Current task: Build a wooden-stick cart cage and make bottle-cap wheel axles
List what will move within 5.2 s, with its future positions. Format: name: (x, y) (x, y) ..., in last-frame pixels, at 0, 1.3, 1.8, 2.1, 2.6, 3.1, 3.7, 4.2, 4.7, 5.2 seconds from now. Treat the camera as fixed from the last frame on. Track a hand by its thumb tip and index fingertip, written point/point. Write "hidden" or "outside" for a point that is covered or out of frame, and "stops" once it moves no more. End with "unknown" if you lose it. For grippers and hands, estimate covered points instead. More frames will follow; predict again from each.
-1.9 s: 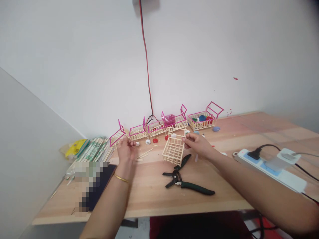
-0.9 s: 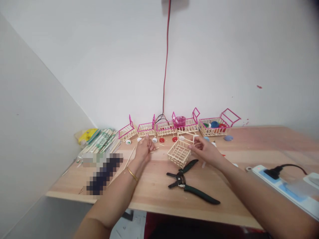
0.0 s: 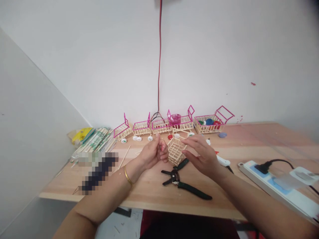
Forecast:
unpainted wooden-stick cart cage: (176, 150) (177, 148) (177, 146) (175, 145) (175, 141) (171, 139) (172, 141) (171, 141) (175, 139) (176, 139)
left hand: (158, 132)/(163, 151) (183, 167)/(174, 138) (175, 158)/(173, 138) (172, 149)/(167, 138) (165, 141)/(168, 137) (158, 138)/(166, 136) (161, 139)/(169, 138) (161, 138)/(171, 140) (164, 138)/(171, 138) (170, 144)/(171, 140)
right hand: (184, 152)/(180, 141) (246, 114)/(240, 124) outside/(300, 149) (281, 208)/(277, 207) (223, 138)/(226, 149) (188, 145)/(186, 136) (190, 140)/(188, 135) (200, 133)/(198, 139) (188, 143)/(189, 138) (189, 140)/(191, 142)

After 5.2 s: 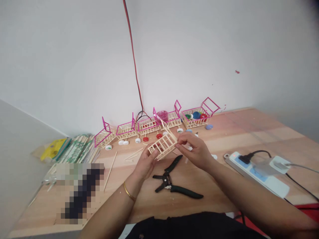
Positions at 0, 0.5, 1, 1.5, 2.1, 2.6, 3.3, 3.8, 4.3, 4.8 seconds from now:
left hand: (158, 150)/(160, 143) (148, 144)/(156, 140) (150, 147)/(157, 142) (156, 156)/(151, 137) (160, 155)/(148, 135) (157, 151)/(151, 138) (154, 150)/(151, 138) (156, 150)/(152, 138) (155, 150)/(153, 139) (155, 152)/(154, 144)
right hand: (178, 145)/(180, 147) (198, 128)/(197, 133) (176, 149)/(177, 132) (178, 149)/(175, 138) (175, 156)/(175, 128) (176, 158)/(174, 130) (177, 156)/(174, 138) (173, 157)/(172, 135) (174, 148)/(176, 148) (175, 146)/(174, 143)

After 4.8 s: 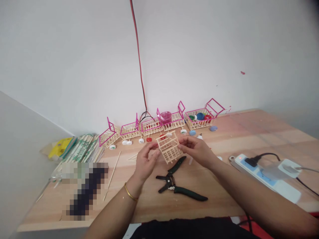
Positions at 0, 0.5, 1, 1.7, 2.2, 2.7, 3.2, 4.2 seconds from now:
unpainted wooden-stick cart cage: (169, 148) (168, 152) (170, 156) (171, 156) (172, 155) (171, 155) (172, 156) (169, 155)
left hand: (158, 152)/(158, 144) (158, 150)/(158, 150) (159, 152)/(160, 153) (161, 153)/(161, 155) (161, 153)/(161, 154) (161, 152)/(162, 153) (155, 149)/(158, 153) (158, 150)/(159, 152)
right hand: (178, 147)/(178, 144) (179, 146)/(177, 144) (181, 145)/(178, 146) (181, 145)/(179, 147) (181, 145)/(180, 148) (180, 147)/(179, 148) (180, 146)/(182, 149) (181, 145)/(181, 153)

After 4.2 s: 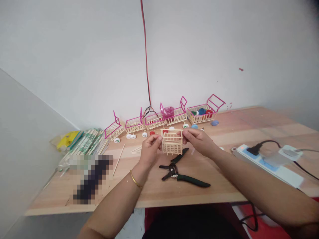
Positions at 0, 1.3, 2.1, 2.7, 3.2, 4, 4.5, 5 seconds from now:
left hand: (162, 138)/(162, 140) (161, 137)/(163, 141) (161, 137)/(161, 138) (162, 138)/(162, 139) (161, 137)/(163, 141) (160, 136)/(161, 141) (176, 153)/(171, 135) (177, 157)/(169, 132)
right hand: (184, 132)/(183, 141) (182, 134)/(182, 138) (181, 135)/(180, 139) (180, 137)/(182, 141) (180, 135)/(182, 140) (180, 135)/(182, 139) stops

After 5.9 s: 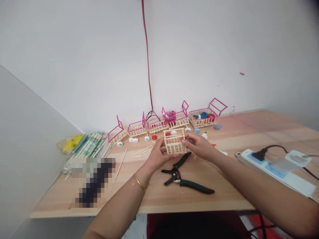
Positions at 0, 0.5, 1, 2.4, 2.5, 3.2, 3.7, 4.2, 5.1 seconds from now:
left hand: (178, 156)/(171, 139) (178, 157)/(172, 137) (176, 154)/(170, 136) (175, 154)/(169, 136) (175, 154)/(169, 136) (176, 155)/(170, 136) (172, 148)/(169, 137) (170, 147)/(168, 136) (169, 145)/(167, 136)
right hand: (181, 140)/(184, 143) (185, 136)/(186, 142) (183, 141)/(182, 136) (181, 150)/(177, 135) (181, 150)/(177, 135) (182, 149)/(177, 134) (183, 148)/(178, 134) (184, 147)/(178, 133) (183, 147)/(179, 130)

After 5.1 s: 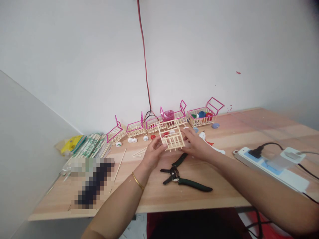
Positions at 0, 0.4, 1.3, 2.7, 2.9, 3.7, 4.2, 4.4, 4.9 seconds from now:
unpainted wooden-stick cart cage: (172, 137) (171, 136) (172, 135) (171, 133) (170, 135) (178, 142) stops
left hand: (167, 145)/(165, 136) (166, 144)/(165, 135) (167, 145)/(166, 135) (165, 145)/(165, 135) (172, 151)/(167, 135) (175, 156)/(170, 137) stops
right hand: (181, 146)/(177, 130) (179, 146)/(175, 131) (178, 145)/(177, 129) (179, 145)/(177, 130) (178, 147)/(176, 133) (187, 132)/(187, 136) (189, 132)/(187, 136) (189, 132)/(188, 136) (185, 135)/(187, 139)

